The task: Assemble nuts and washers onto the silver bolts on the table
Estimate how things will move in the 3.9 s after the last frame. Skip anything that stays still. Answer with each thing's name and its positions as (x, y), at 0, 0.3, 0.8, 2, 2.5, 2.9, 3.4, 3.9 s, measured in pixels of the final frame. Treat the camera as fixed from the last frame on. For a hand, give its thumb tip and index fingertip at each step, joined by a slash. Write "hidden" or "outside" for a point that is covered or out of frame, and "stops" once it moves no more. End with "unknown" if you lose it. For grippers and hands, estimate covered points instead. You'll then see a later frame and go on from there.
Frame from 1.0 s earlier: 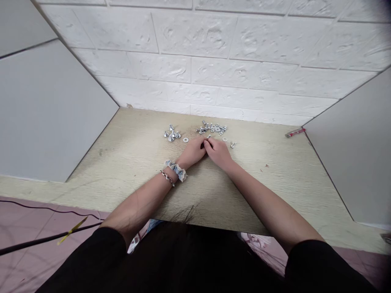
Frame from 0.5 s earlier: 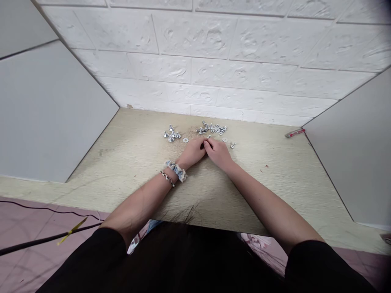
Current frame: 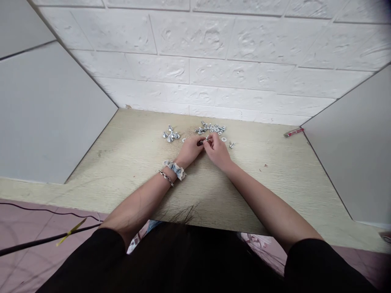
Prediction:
left hand: (205, 145)/(210, 142) (204, 144)/(209, 138) (207, 142)/(207, 139) (204, 134)/(200, 142) (202, 133)/(199, 145) (204, 135)/(200, 146) (201, 133)/(198, 143) (205, 137)/(201, 146)

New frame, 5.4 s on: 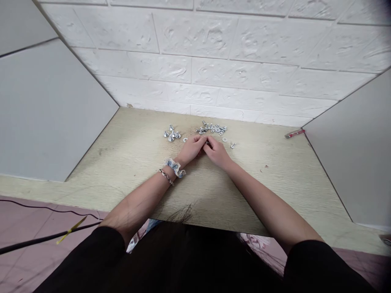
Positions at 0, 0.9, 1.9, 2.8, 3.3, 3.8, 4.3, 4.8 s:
right hand: (204, 144)/(204, 147) (204, 147)/(201, 144) (203, 143)/(202, 139) (205, 141)/(203, 140) (206, 139)/(205, 137) (206, 137)/(206, 147) (205, 142)/(202, 140) (203, 140)/(200, 143)

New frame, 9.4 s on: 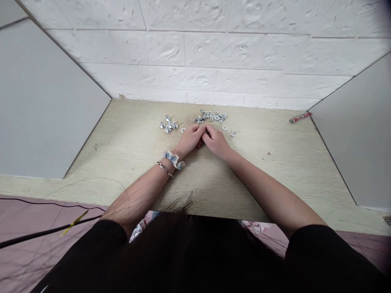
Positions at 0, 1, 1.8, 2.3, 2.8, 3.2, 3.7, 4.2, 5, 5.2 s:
right hand: (203, 133)/(204, 136) (202, 132)/(201, 135) (205, 126)/(203, 133) (205, 126)/(205, 135) (203, 131)/(201, 128) (204, 127)/(202, 131) (202, 130)/(201, 131) (202, 132)/(201, 127) (202, 129)/(201, 132) (207, 124)/(204, 134)

